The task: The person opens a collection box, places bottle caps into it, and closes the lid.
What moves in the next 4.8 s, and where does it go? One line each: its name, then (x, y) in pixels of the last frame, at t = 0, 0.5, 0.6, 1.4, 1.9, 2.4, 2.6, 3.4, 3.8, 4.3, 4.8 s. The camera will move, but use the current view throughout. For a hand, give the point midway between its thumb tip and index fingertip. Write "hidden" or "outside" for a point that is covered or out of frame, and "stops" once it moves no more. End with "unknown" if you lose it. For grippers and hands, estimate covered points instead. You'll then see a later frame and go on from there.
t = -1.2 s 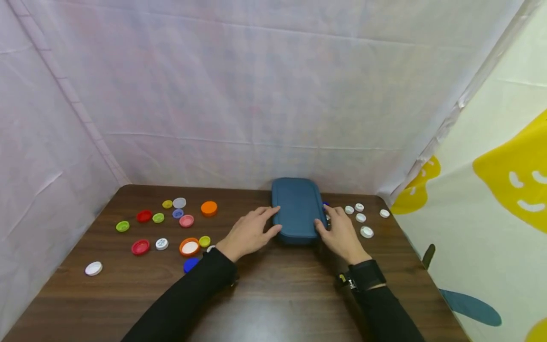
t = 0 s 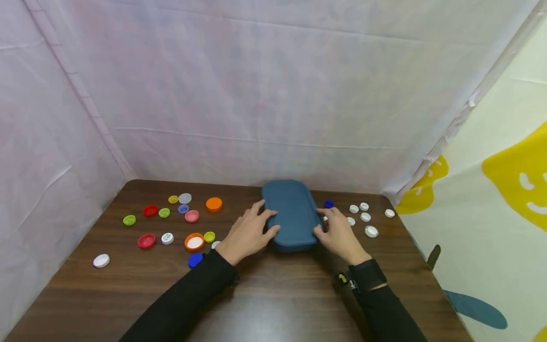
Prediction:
blue plastic box: (294, 246) (288, 256) (287, 260) (274, 265) (272, 267) (270, 278) (270, 278) (262, 278) (262, 278) (264, 270) (268, 249)
blue box lid: (291, 213) (284, 222) (284, 224) (274, 237) (272, 239) (270, 247) (270, 247) (267, 246) (268, 246) (268, 235) (265, 209)
left hand: (276, 220) (264, 213) (261, 211) (245, 225) (240, 235) (237, 245) (236, 246) (238, 245) (238, 245) (234, 243) (229, 243)
right hand: (315, 218) (309, 222) (307, 222) (303, 221) (304, 225) (303, 229) (303, 229) (274, 275) (273, 275) (275, 254) (283, 214)

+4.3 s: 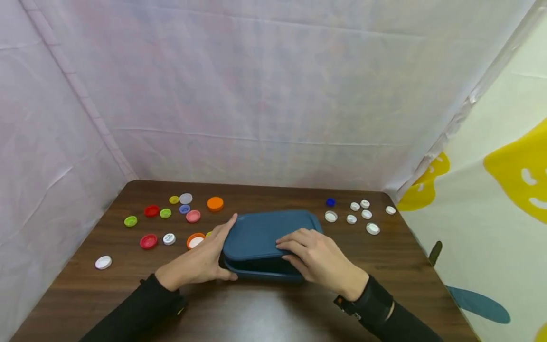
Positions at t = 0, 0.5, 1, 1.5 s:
blue plastic box: (267, 269) (270, 249) stops
blue box lid: (271, 235) (267, 209) (275, 202) (274, 198)
left hand: (237, 242) (232, 242) (238, 236) (231, 228)
right hand: (278, 253) (285, 213) (286, 189) (282, 179)

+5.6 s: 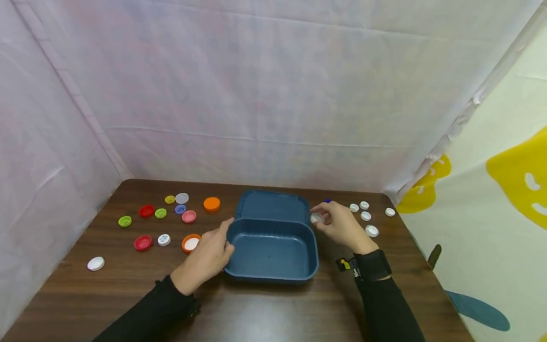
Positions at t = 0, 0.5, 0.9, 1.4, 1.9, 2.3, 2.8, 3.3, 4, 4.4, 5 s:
large white bottle cap: (316, 219) (293, 248) (289, 261) stops
small dark blue bottle cap: (329, 200) (329, 200) (329, 200) (329, 200) (329, 200) (329, 203) (327, 204) (318, 208) (294, 240) (299, 253) (299, 253)
right hand: (310, 218) (288, 246) (286, 246) (296, 226) (317, 204) (321, 199) (321, 205) (312, 208) (289, 242) (291, 232) (334, 214)

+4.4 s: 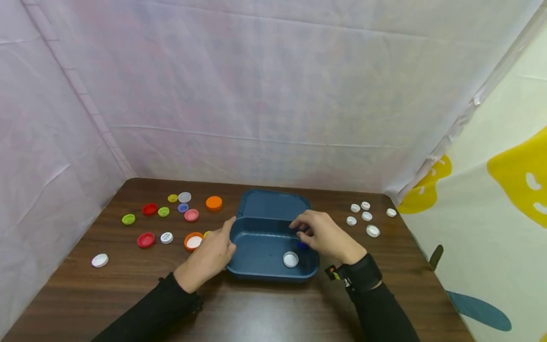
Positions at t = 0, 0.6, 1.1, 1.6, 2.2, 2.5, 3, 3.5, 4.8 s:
small white bottle cap: (351, 220) (351, 220) (351, 220) (350, 222) (346, 220) (339, 218) (307, 224) (291, 245) (291, 244)
right hand: (293, 231) (335, 214) (342, 220) (342, 222) (338, 218) (331, 217) (301, 225) (288, 238) (339, 216)

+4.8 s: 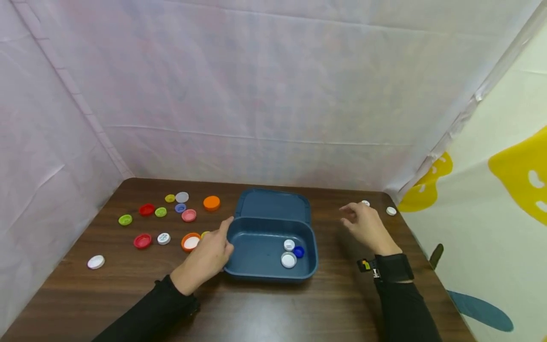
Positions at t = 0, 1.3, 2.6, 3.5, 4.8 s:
large white bottle cap: hidden (359, 229) (300, 245) (300, 267) (300, 267)
right hand: (338, 215) (351, 229) (292, 246) (292, 246) (345, 206)

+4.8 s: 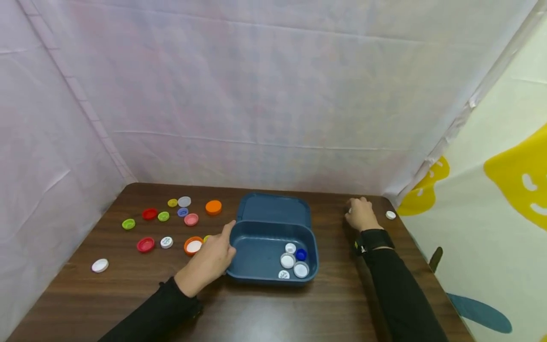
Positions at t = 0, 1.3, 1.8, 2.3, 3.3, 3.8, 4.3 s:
small white bottle cap: (350, 209) (342, 218) (334, 217) (311, 221) (303, 248) stops
right hand: (345, 209) (336, 215) (327, 213) (305, 221) (295, 238) (299, 228) (316, 214)

